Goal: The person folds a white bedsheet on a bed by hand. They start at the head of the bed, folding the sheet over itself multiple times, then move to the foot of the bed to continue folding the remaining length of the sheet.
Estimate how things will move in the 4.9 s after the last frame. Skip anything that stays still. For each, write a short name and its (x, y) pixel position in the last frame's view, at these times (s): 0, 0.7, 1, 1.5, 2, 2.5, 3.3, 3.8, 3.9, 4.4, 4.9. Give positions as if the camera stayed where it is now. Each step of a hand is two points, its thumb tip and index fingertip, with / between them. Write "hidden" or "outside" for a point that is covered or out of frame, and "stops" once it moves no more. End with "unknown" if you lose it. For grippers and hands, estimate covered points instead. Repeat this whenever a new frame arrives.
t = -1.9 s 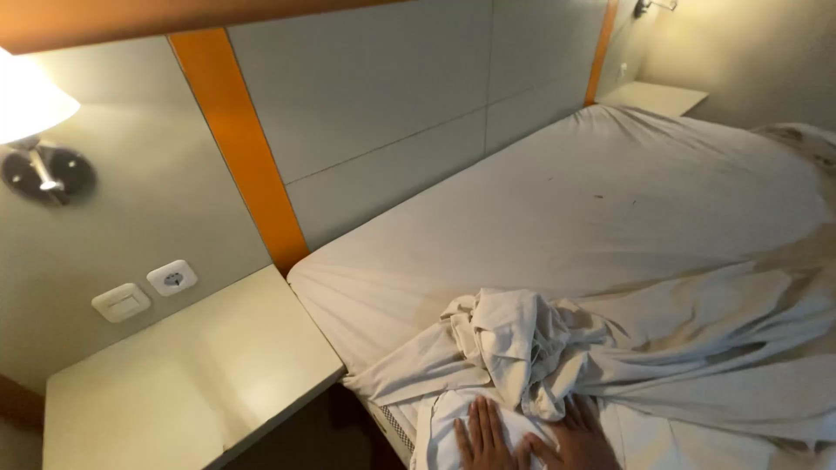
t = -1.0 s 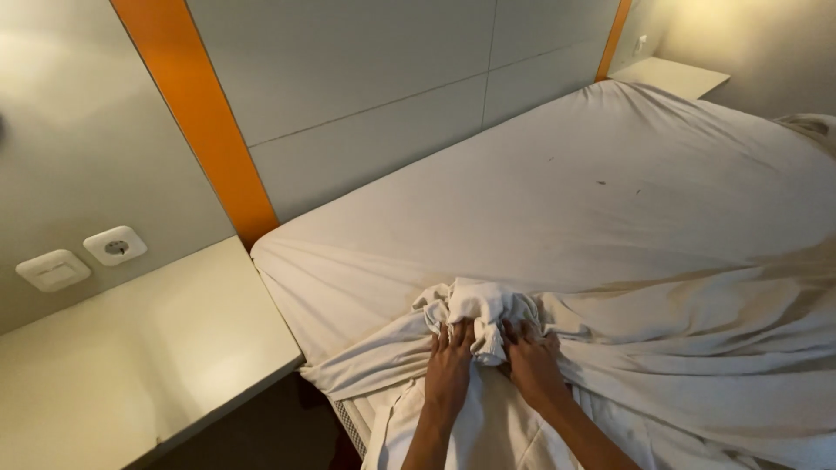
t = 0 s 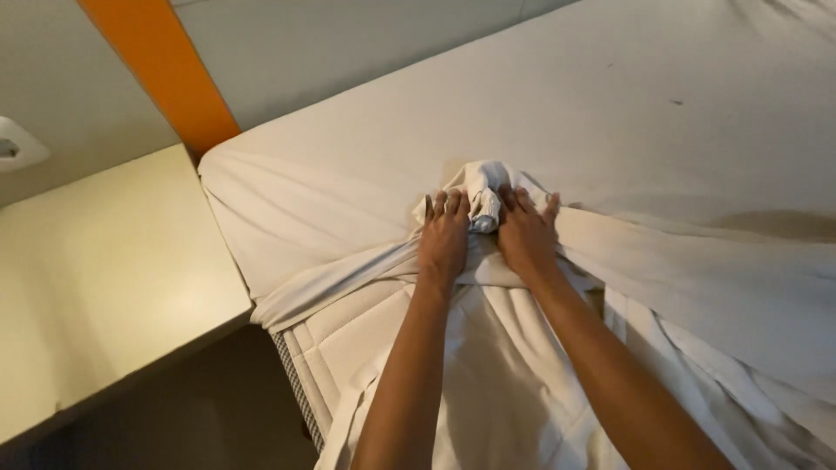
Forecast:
white bedsheet: (627, 196) (686, 251) stops
white quilted mattress pad: (549, 392) (562, 397) (574, 410) (601, 384) (603, 377) (617, 401) (624, 378) (619, 376) (616, 362) (613, 364) (634, 367)
left hand: (460, 224)/(464, 195) (482, 341)/(442, 281) (472, 334)/(454, 292) (447, 356)/(429, 317) (408, 297)/(407, 275) (402, 300)/(397, 265) (387, 338)/(362, 307) (371, 301)/(368, 274) (373, 280)/(370, 268) (384, 293)/(365, 265) (476, 349)/(465, 311)
right hand: (505, 222)/(499, 195) (486, 332)/(508, 278) (478, 352)/(473, 301) (453, 357)/(437, 327) (437, 292)/(423, 282) (431, 300)/(419, 277) (390, 352)/(384, 297) (383, 292)/(386, 285) (392, 274)/(381, 267) (390, 299)/(384, 267) (498, 370)/(485, 321)

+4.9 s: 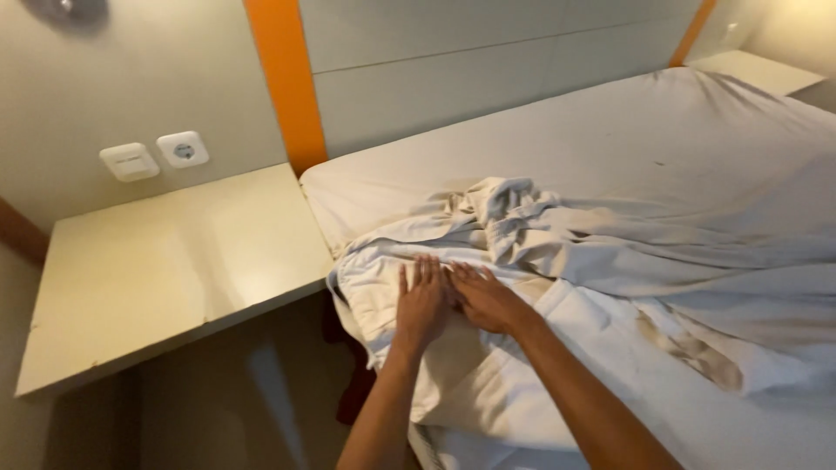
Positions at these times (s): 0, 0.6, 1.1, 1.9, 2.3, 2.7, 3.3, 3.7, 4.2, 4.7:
white quilted mattress pad: (575, 339) (581, 361) (605, 377) (600, 348) (610, 400) outside (590, 385) (610, 373) (606, 349) (618, 353)
left hand: (443, 289)/(437, 262) (483, 316)/(464, 281) (512, 338)/(498, 305) (539, 377)/(559, 350) outside/(560, 449) outside outside/(582, 428) (639, 463)/(602, 403) (615, 448)/(586, 379) (592, 416)/(598, 378)
right hand: (457, 301)/(450, 270) (487, 324)/(498, 285) (521, 359)/(528, 314) (596, 364)/(589, 331) outside/(592, 431) outside outside/(631, 404) (629, 451)/(645, 389) (622, 441)/(613, 384) (622, 419)/(617, 380)

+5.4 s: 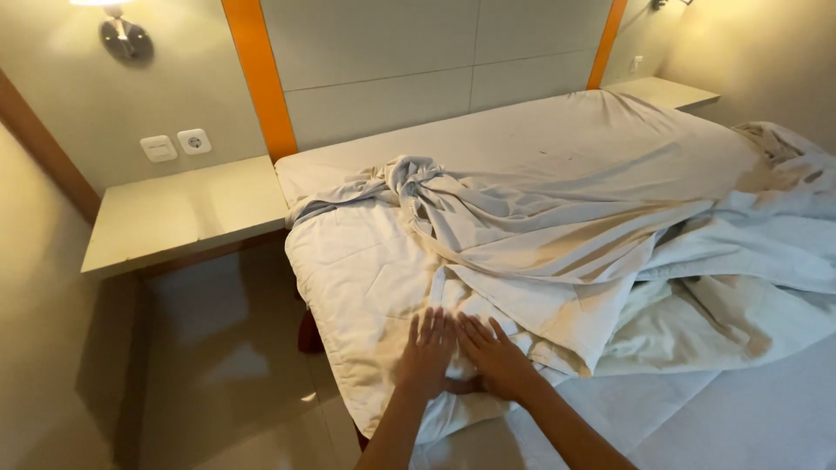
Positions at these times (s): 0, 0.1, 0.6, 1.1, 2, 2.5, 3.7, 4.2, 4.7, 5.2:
white quilted mattress pad: (457, 300) (456, 303) (452, 306) (445, 333) (458, 340) (446, 359) (434, 267) (426, 283) (423, 296) (414, 284)
left hand: (454, 382)/(450, 318) (446, 384)/(444, 324) (438, 367)/(444, 338) (452, 375)/(438, 353) (416, 368)/(421, 342) (389, 350)/(365, 322) (382, 305)/(349, 283) (387, 312)/(353, 293) (366, 305)/(344, 283) (345, 247)/(327, 230)
right hand: (476, 373)/(459, 328) (475, 369)/(454, 319) (467, 368)/(449, 334) (465, 371)/(455, 341) (439, 371)/(435, 341) (393, 340)/(399, 313) (395, 339)/(398, 310) (397, 332)/(402, 306) (366, 305)/(370, 276) (342, 242)/(341, 209)

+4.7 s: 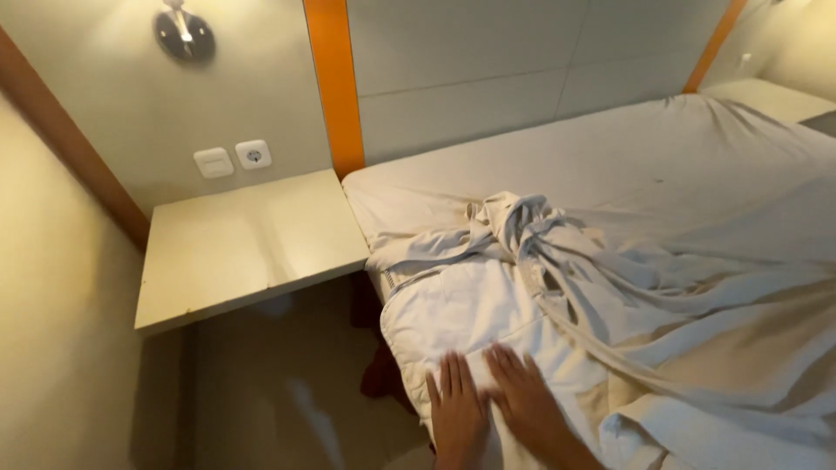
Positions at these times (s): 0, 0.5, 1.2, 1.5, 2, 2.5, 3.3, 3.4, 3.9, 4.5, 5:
white quilted mattress pad: (562, 392) (548, 373) (560, 358) (549, 338) (573, 361) (583, 358) (590, 374) (587, 368) (588, 358) (595, 370) (599, 369)
left hand: (485, 388)/(458, 357) (452, 308)/(431, 285) (442, 270)/(440, 262) (443, 250)/(439, 233) (453, 264)/(445, 243) (454, 281)/(435, 259) (481, 321)/(445, 287) (482, 320)/(447, 284) (483, 314)/(453, 278) (480, 334)/(462, 308) (485, 340)/(463, 307)
right hand: (490, 393)/(491, 354) (453, 305)/(452, 264) (458, 262)/(453, 257) (459, 244)/(458, 239) (456, 261)/(458, 247) (457, 278)/(456, 252) (480, 329)/(480, 287) (480, 327)/(481, 283) (483, 322)/(485, 281) (495, 343)/(493, 318) (498, 340)/(492, 316)

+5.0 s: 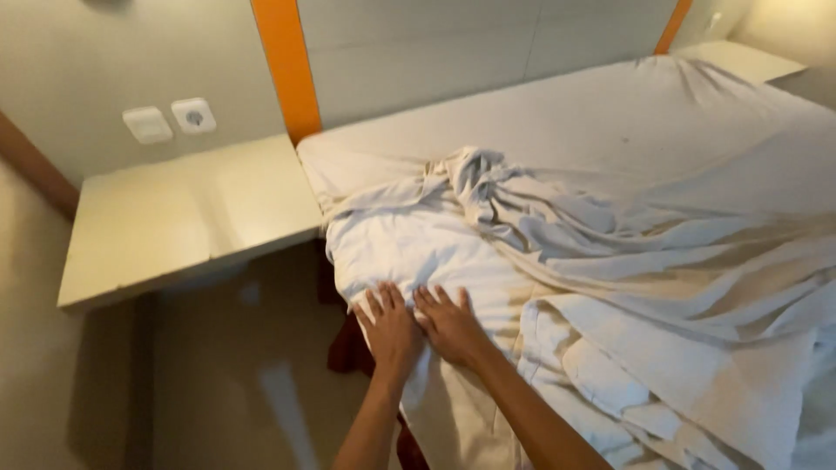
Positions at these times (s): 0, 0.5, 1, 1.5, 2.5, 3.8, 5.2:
white quilted mattress pad: (522, 346) (523, 352) (534, 333) (539, 334) (582, 424) (559, 433) outside
left hand: (411, 319)/(388, 283) (413, 323)/(391, 295) (444, 328)/(427, 295) (456, 368)/(445, 331) outside/(427, 435) outside/(612, 422) outside
right hand: (419, 318)/(416, 292) (434, 370)/(440, 320) (455, 352)/(460, 308) (467, 354)/(472, 311) outside/(517, 430) outside/(626, 431) outside

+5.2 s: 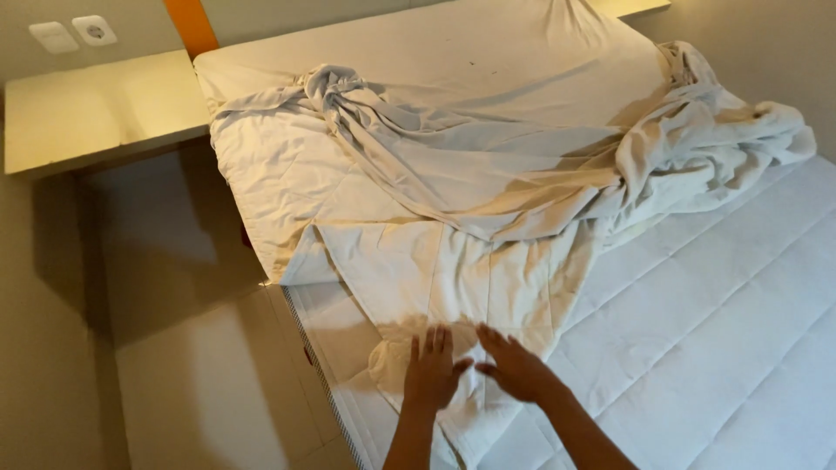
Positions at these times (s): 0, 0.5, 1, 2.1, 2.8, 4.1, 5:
white quilted mattress pad: (431, 268) (419, 255) (414, 271) (411, 273) (395, 244) (324, 186) (303, 194)
left hand: (473, 362)/(446, 330) (441, 293)/(429, 252) (436, 295)/(435, 269) (433, 343)/(427, 315) (381, 285)/(360, 261) (304, 207)/(272, 182) (275, 179)/(248, 164)
right hand: (478, 367)/(481, 328) (452, 306)/(451, 252) (458, 298)/(452, 271) (460, 329)/(449, 308) (397, 282)/(394, 249) (300, 201)/(306, 168) (277, 180)/(285, 154)

